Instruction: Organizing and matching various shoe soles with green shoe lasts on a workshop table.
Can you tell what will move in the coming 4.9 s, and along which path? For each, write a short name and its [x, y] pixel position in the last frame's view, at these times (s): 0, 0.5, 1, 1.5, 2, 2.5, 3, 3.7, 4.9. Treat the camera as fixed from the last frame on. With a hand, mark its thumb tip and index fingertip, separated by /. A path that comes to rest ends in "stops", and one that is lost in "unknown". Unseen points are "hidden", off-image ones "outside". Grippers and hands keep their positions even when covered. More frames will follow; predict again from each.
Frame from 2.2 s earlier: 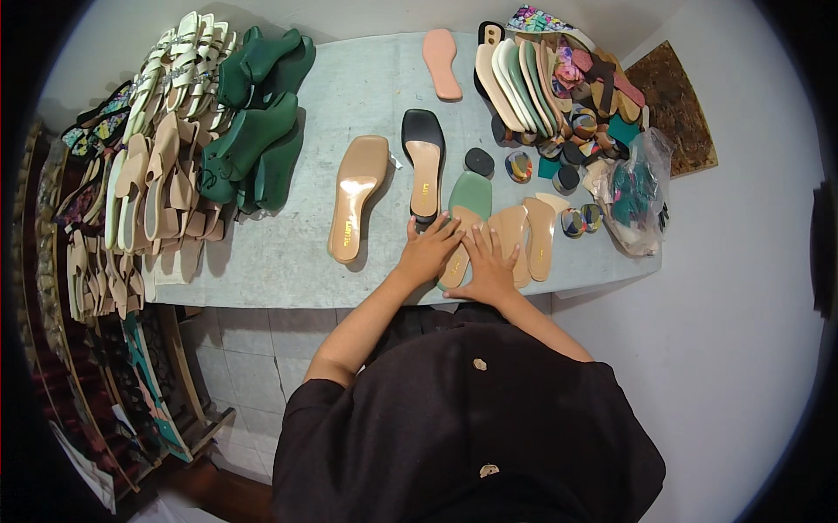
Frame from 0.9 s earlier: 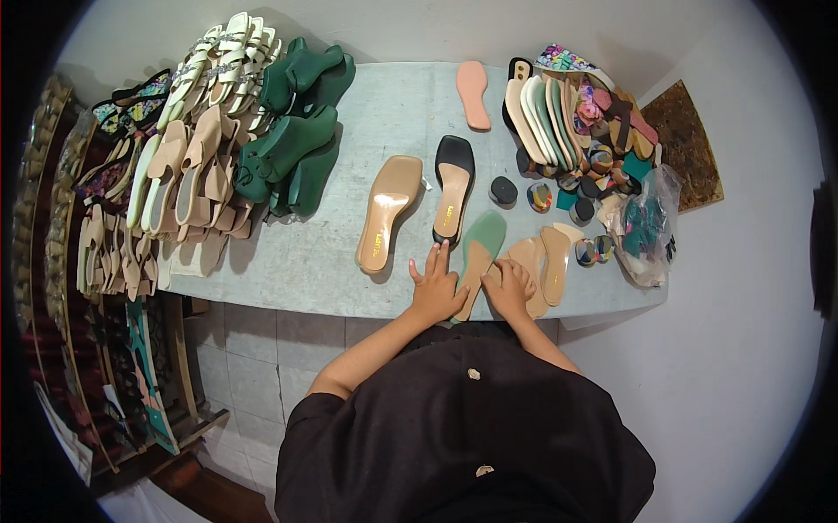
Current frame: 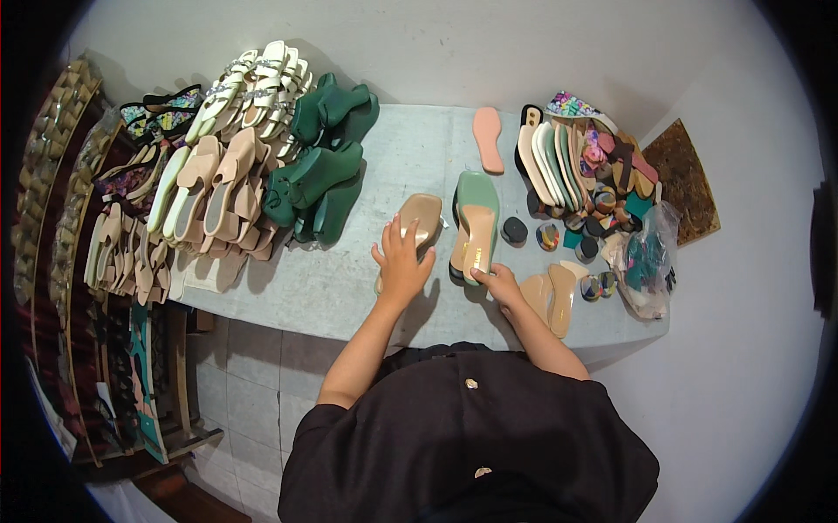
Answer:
beige square-toe sole: [577, 163] [577, 163] [577, 163] [577, 163] [577, 163] [577, 163] [573, 164] [538, 239] [502, 296]
left hand: [433, 254]/[416, 225] [416, 268]/[390, 234] [412, 263]/[384, 231] [417, 258]/[386, 223] [468, 258]/[454, 221] [503, 276]/[496, 250] [507, 280]/[500, 262] [528, 275]/[507, 262] [493, 312]/[483, 287]
right hand: [471, 272]/[474, 272] [463, 262]/[465, 269] [459, 272]/[480, 274] [464, 271]/[483, 267] [534, 251]/[545, 237] [573, 188]/[576, 193] [570, 186]/[572, 194] [546, 307]/[543, 298] [560, 286]/[565, 274]

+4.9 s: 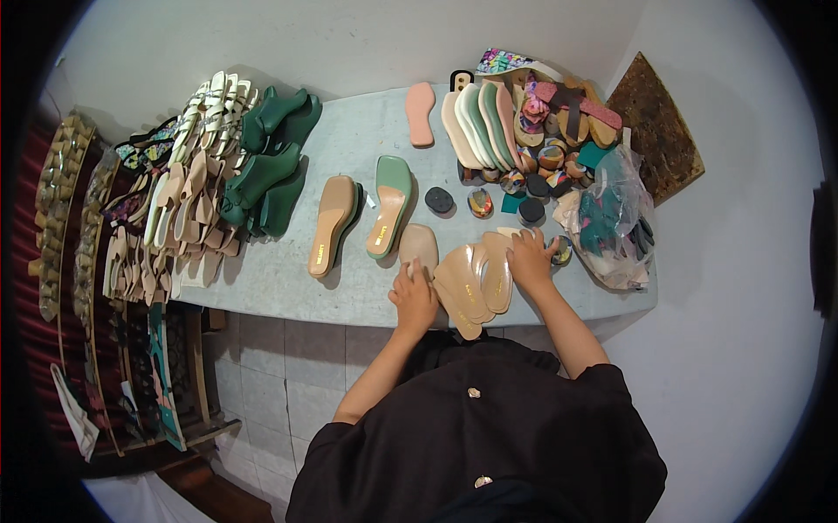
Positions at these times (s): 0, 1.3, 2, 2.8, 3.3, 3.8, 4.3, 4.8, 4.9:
glossy tan insole with gold logo: [496, 272] [497, 272] [540, 260] [514, 258] [444, 274] [447, 257] [421, 274] [402, 274] [399, 277]
left hand: [429, 286]/[415, 262] [480, 240]/[484, 245] [464, 241]/[459, 239] [512, 276]/[507, 246] [443, 270]/[441, 262] [416, 304]/[394, 294] [423, 319]/[398, 288] [414, 318]/[389, 290] [414, 321]/[387, 294]
right hand: [509, 255]/[515, 242] [500, 247]/[502, 240] [563, 255]/[564, 253] [525, 256]/[529, 256] [458, 280]/[464, 264] [456, 262]/[462, 257] [433, 276]/[441, 271] [415, 278]/[418, 278] [408, 279]/[411, 278]

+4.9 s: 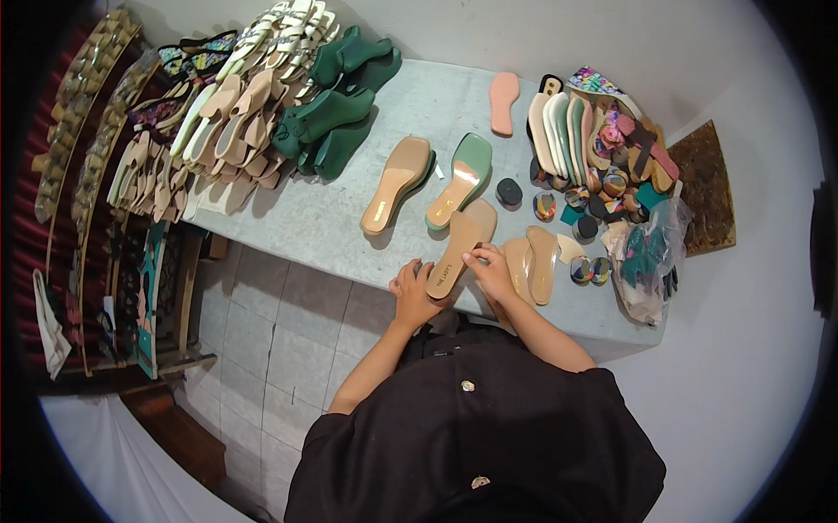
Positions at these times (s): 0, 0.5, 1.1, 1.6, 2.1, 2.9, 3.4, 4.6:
beige square-toe sole: [467, 246] [465, 244] [462, 249] [463, 251] [465, 246] [465, 246] [465, 246] [462, 177]
glossy tan insole with gold logo: [454, 255] [450, 259] [455, 260] [455, 261] [456, 259] [459, 257] [459, 262] [458, 191]
left hand: [451, 301]/[432, 268] [449, 303]/[426, 275] [452, 304]/[428, 277] [438, 292]/[427, 281] [438, 292]/[428, 279] [441, 292]/[443, 274] [458, 290]/[456, 263] [458, 228]/[445, 192]
right hand: [463, 259]/[463, 259] [455, 265]/[463, 267] [460, 268]/[468, 272] [461, 268]/[468, 271] [471, 248]/[477, 246] [479, 240]/[485, 229] [461, 258]/[461, 232] [532, 248]/[543, 232]

